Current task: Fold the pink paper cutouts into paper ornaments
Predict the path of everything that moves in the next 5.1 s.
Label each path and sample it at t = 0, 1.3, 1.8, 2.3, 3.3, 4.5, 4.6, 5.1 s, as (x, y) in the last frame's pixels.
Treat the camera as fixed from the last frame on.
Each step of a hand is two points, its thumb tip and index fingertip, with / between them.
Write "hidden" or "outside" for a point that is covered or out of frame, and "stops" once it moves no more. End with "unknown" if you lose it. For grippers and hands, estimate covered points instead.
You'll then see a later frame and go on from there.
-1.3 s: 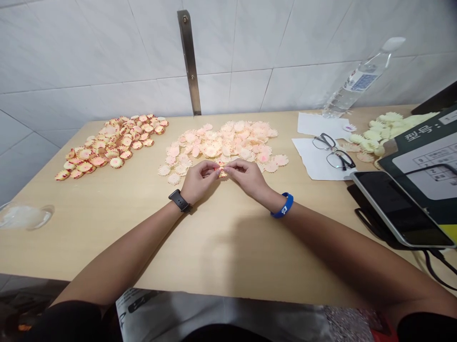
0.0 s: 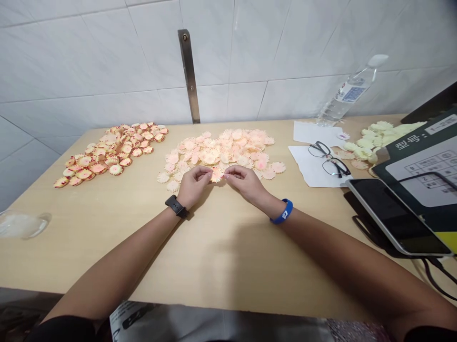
red-edged layered paper ornament: (218, 175) (219, 182) (220, 183) (221, 185) (215, 178) (216, 179) (218, 178) (211, 176)
left hand: (215, 174)/(213, 174) (218, 175)/(217, 180) (219, 179)/(218, 181) (219, 180)/(218, 182) (211, 174)/(211, 179) (215, 173)/(217, 178) (217, 176)/(219, 179) (206, 173)/(208, 178)
right hand: (223, 176)/(225, 178) (223, 177)/(223, 179) (220, 177)/(221, 181) (219, 180)/(221, 184) (222, 178)/(225, 180) (218, 181)/(220, 186) stops

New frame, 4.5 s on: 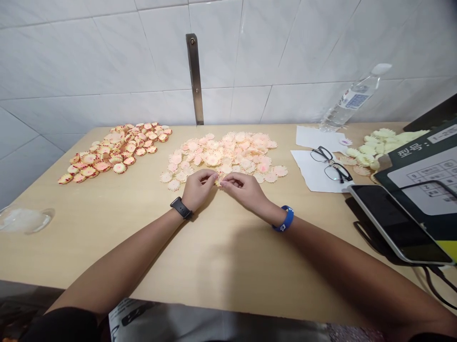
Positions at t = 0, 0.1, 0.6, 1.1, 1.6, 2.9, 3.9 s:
red-edged layered paper ornament: (219, 181) (221, 180) (214, 177) (210, 174) (220, 180) (216, 182) (213, 179)
left hand: (218, 175)/(220, 179) (220, 177)/(222, 181) (209, 174)/(211, 179) (207, 170)/(203, 180) (220, 180)/(221, 179) (219, 177)/(217, 176) (219, 171)/(216, 181)
right hand: (221, 182)/(223, 187) (220, 183)/(223, 188) (224, 180)/(226, 186) (233, 176)/(234, 181) (221, 182)/(224, 189) (237, 173)/(233, 170) (228, 181)/(238, 189)

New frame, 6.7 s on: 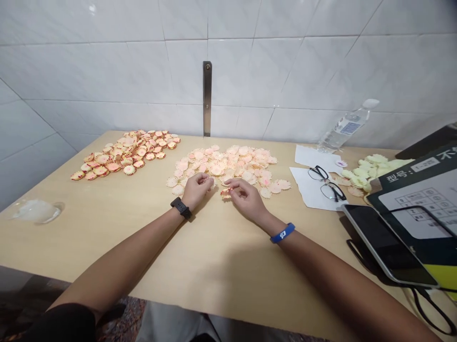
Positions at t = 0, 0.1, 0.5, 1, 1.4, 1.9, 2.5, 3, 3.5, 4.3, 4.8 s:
red-edged layered paper ornament: (226, 194) (222, 199) (226, 190) (221, 194) (219, 191) stops
left hand: (214, 179)/(211, 184) (216, 180)/(211, 184) (210, 176)/(209, 173) (231, 191)/(225, 199) (230, 189)/(223, 193) (234, 197)/(217, 192) (230, 193)/(223, 197) (227, 187)/(222, 189) (227, 186)/(221, 193) (224, 183)/(218, 187) (225, 184)/(217, 190)
right hand: (230, 191)/(228, 192) (227, 195)/(224, 197) (230, 186)/(231, 190) (230, 186)/(230, 192) (230, 187)/(228, 191) (231, 187)/(227, 187) (229, 192)/(225, 194) (220, 195)/(219, 184) (228, 194)/(220, 195) (248, 184)/(239, 171) (233, 188)/(227, 189)

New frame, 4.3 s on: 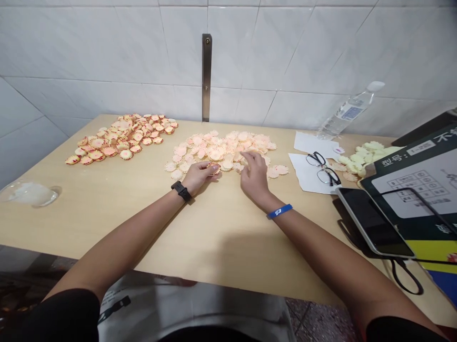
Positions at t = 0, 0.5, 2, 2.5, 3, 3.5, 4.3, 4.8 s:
red-edged layered paper ornament: (215, 169) (217, 171) (224, 176) (227, 177) (224, 179) (223, 180) (226, 179) (227, 174)
right hand: (246, 168)/(237, 155) (232, 171)/(225, 173) (223, 170)/(223, 174) (225, 169)/(226, 175) (222, 173)/(224, 175) (222, 174)/(223, 177) (223, 173)/(222, 176) (226, 171)/(228, 170)

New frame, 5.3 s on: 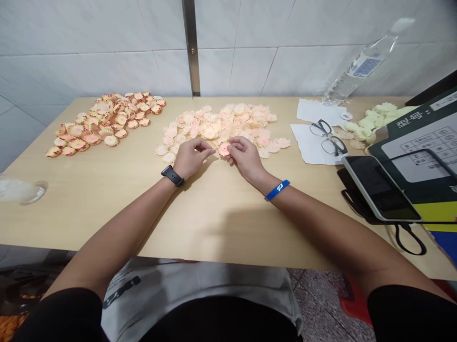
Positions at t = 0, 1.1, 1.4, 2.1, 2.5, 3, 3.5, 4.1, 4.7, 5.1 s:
red-edged layered paper ornament: (224, 150) (215, 153) (214, 152) (215, 153) (212, 156) (211, 150) (214, 158) (217, 158) (209, 154) (214, 155)
left hand: (214, 149)/(210, 154) (220, 145)/(217, 157) (219, 145)/(214, 152) (218, 147)/(211, 149) (217, 146)/(217, 154) (216, 148)/(212, 154) (218, 143)/(212, 163) (221, 150)/(213, 166) (219, 151)/(214, 159) (220, 149)/(215, 156)
right hand: (224, 145)/(228, 144) (219, 150)/(219, 152) (223, 150)/(220, 153) (224, 150)/(220, 152) (225, 148)/(221, 149) (225, 149)/(221, 150) (215, 157)/(216, 153) (243, 128)/(243, 138) (235, 142)/(225, 137) (236, 142)/(226, 142)

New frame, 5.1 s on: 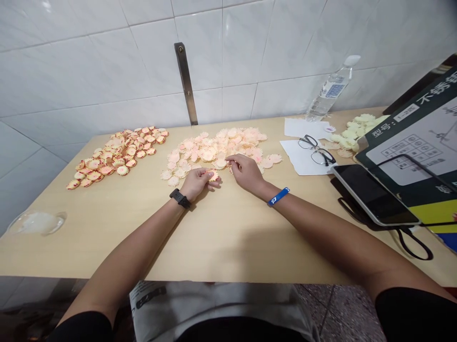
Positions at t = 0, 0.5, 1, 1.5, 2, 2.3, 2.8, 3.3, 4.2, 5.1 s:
pale pink paper cutout: hidden hidden (235, 151) (217, 166) hidden hidden hidden hidden hidden hidden
right hand: (233, 162)/(224, 163) (215, 176)/(217, 175) (236, 151)/(235, 161) (222, 164)/(217, 168) (216, 169)/(218, 174) (216, 168)/(219, 175) (217, 172)/(220, 176) (215, 173)/(222, 176) (219, 170)/(219, 175) (213, 178)/(216, 178)

